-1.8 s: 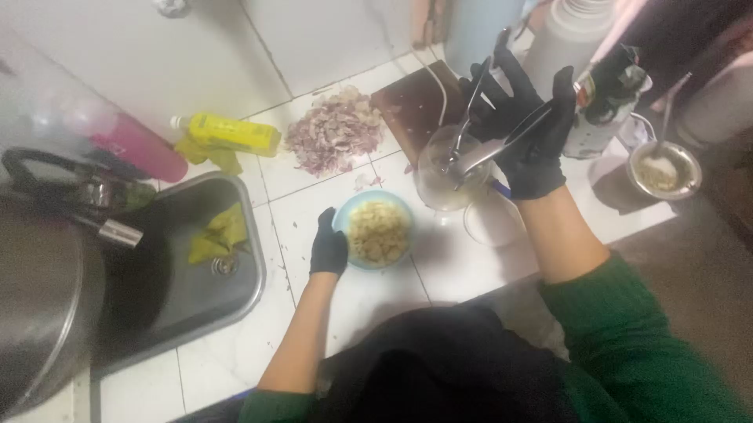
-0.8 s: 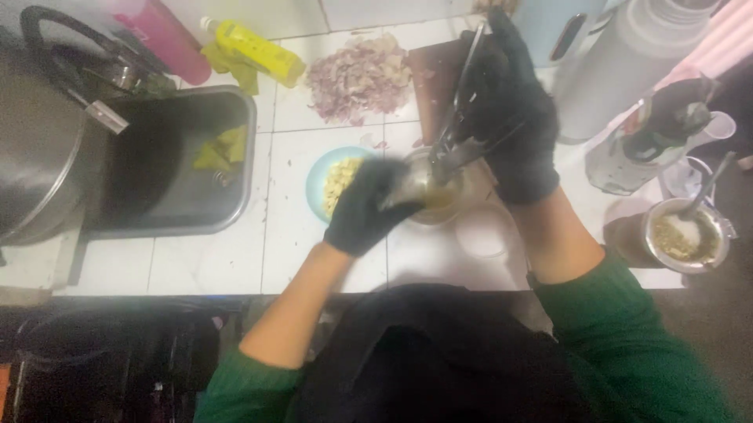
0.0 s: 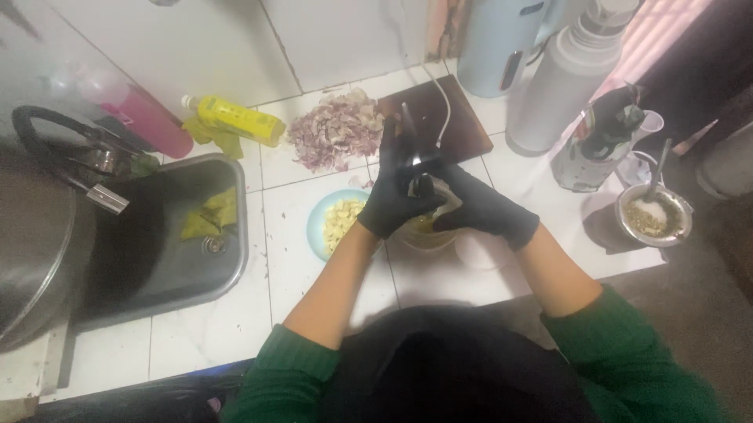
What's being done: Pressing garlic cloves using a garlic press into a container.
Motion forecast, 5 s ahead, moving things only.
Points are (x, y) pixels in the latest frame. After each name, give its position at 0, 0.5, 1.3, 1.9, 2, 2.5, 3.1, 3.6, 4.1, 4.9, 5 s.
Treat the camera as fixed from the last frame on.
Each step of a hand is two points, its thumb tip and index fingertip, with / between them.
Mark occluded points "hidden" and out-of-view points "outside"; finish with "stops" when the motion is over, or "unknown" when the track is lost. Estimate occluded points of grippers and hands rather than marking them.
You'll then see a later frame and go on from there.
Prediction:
metal garlic press: (416, 162) (417, 162) (423, 171) (421, 174) (421, 173) (422, 173) (427, 178) (424, 190) (425, 191) (431, 207) (432, 208)
left hand: (443, 202)/(390, 118) (441, 180)/(397, 116) (426, 122)/(421, 101) (424, 115)/(427, 109) (430, 128)/(432, 113) (422, 125)/(418, 108) (407, 98)/(418, 93) (419, 102)/(430, 100) (445, 154)/(418, 113) (439, 155)/(415, 132) (438, 158)/(424, 137)
right hand: (429, 217)/(414, 165) (411, 202)/(409, 150) (399, 200)/(414, 126) (393, 194)/(406, 142) (395, 191)/(406, 147) (396, 182)/(407, 134) (430, 90)/(395, 113) (414, 133)/(400, 120) (420, 139)/(408, 126) (404, 168)/(396, 144) (399, 166)/(390, 145)

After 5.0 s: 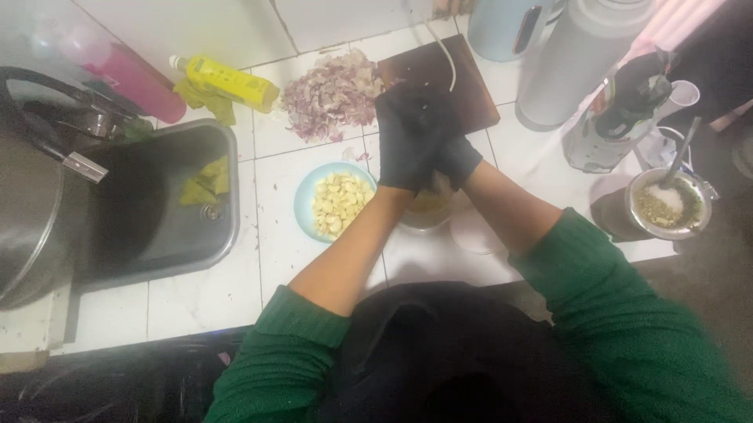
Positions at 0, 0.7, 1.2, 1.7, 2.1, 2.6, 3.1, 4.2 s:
metal garlic press: (438, 174) (432, 162) (431, 164) (447, 161) (455, 156) (442, 157) (433, 167) (421, 172)
left hand: (447, 118)/(433, 93) (438, 106)/(444, 88) (356, 123)/(371, 127) (414, 151)/(405, 113) (448, 158)/(453, 155) (401, 198)/(428, 177) (343, 223)/(338, 207) (339, 220)/(339, 211)
right hand: (405, 127)/(395, 103) (426, 86)/(414, 84) (514, 64)/(500, 97) (536, 74)/(509, 108) (531, 76)/(505, 106) (546, 71)/(522, 99) (574, 90)/(534, 134) (497, 102)/(482, 122)

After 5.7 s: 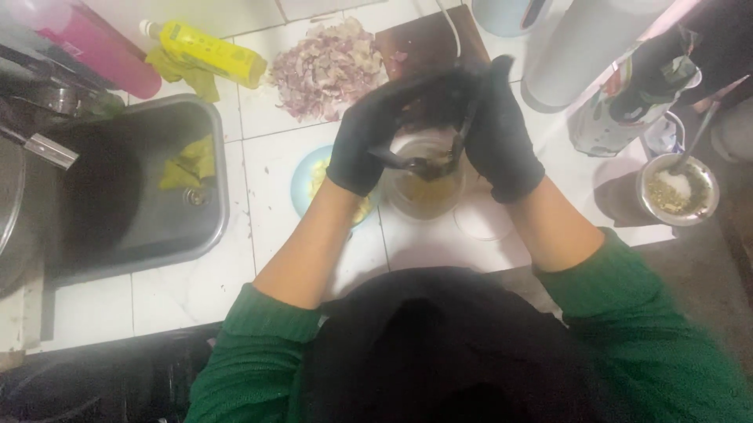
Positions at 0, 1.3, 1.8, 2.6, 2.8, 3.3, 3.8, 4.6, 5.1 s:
metal garlic press: (431, 162) (433, 120) (431, 121) (431, 99) (434, 99) (433, 97) (431, 116) (429, 108) (433, 116)
left hand: (428, 153)/(422, 82) (430, 95)/(412, 54) (456, 141)/(429, 55) (475, 80)/(436, 11) (466, 87)/(444, 45) (458, 85)/(444, 40) (465, 67)/(466, 42) (433, 45)/(424, 39) (431, 57)/(436, 47)
right hand: (471, 68)/(437, 77) (388, 157)/(456, 49) (416, 135)/(411, 114) (415, 138)/(414, 110) (409, 139)/(418, 95) (410, 136)/(415, 110) (403, 139)/(427, 76) (390, 121)/(411, 97) (400, 125)/(411, 79)

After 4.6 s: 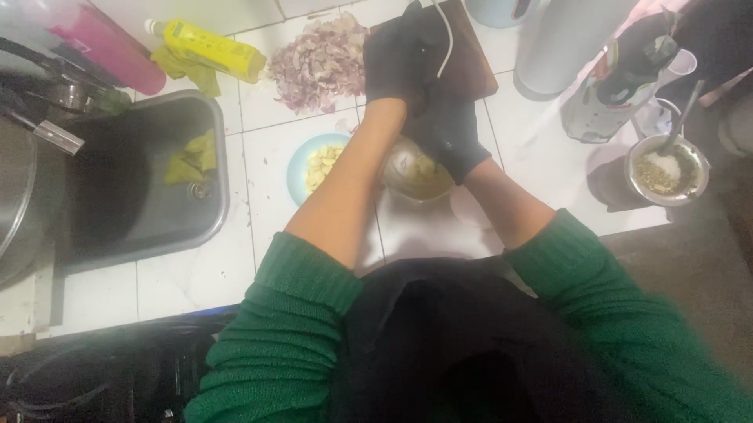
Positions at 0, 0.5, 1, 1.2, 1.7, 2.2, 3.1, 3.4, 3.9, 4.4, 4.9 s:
metal garlic press: (426, 100) (430, 107) (434, 140) (438, 142) (444, 141) (432, 149) (437, 147) (453, 145) (458, 144) (438, 148) (437, 151)
peeled garlic clove: hidden hidden hidden hidden hidden hidden hidden (428, 148) (448, 145) (433, 152) (433, 155)
left hand: (430, 37)/(421, 32) (427, 48)/(432, 38) (445, 93)/(448, 56) (444, 112)/(454, 99) (418, 100)/(443, 101) (344, 125)/(354, 111) (350, 174)/(340, 168) (407, 143)/(405, 154) (431, 136)/(431, 128) (357, 187)/(353, 184) (353, 196)/(354, 191)
right hand: (388, 111)/(409, 89) (396, 115)/(407, 70) (455, 69)/(429, 58) (448, 66)/(448, 77) (450, 71)/(462, 80) (572, 60)/(547, 100) (574, 58)/(549, 101) (558, 53)/(526, 92) (557, 52)/(529, 88) (569, 53)/(539, 95) (567, 59)/(541, 94)

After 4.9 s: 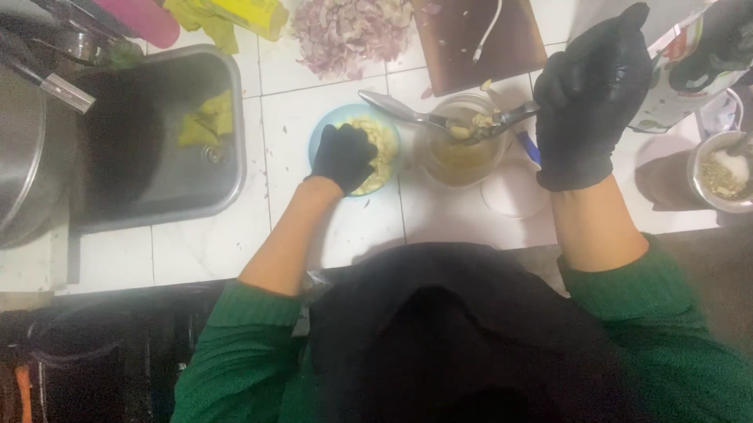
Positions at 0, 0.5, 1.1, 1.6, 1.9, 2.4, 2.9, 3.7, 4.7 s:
metal garlic press: (465, 127) (477, 125) (484, 124) (470, 132) (481, 140) (473, 134) (474, 125) (483, 113) (479, 98)
left hand: (365, 169)/(366, 163) (426, 139)/(435, 121) (449, 131)/(453, 104) (455, 50)/(472, 8) (468, 55)/(482, 18) (462, 49)/(492, 32) (477, 58)/(496, 13) (507, 81)/(508, 25) (495, 33)/outside
right hand: (641, 20)/(600, 64) (637, 11)/(583, 63) (636, 10)/(584, 57) (584, 10)/(539, 48) outside (506, 32)/(471, 22) outside/(474, 10) (501, 27)/outside (457, 64)/(470, 19)

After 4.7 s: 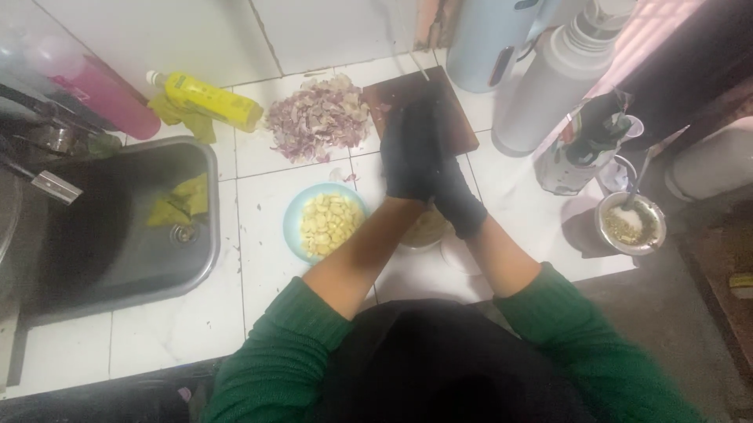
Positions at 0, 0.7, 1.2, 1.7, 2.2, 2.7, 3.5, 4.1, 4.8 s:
metal garlic press: (433, 176) (431, 157) (424, 145) (422, 146) (428, 151) (432, 154) (430, 154) (429, 158) (427, 161)
left hand: (439, 131)/(435, 102) (458, 171)/(410, 99) (446, 159)/(423, 103) (437, 154)/(448, 116) (453, 104)/(443, 88) (433, 109)/(437, 102) (462, 130)/(462, 113) (430, 108)/(430, 96) (420, 103)/(420, 105)
right hand: (414, 152)/(420, 122) (426, 131)/(418, 101) (412, 190)/(414, 144) (404, 191)/(410, 137) (394, 181)/(415, 124) (388, 173)/(417, 120) (401, 180)/(422, 126) (384, 175)/(422, 111) (385, 165)/(422, 111)

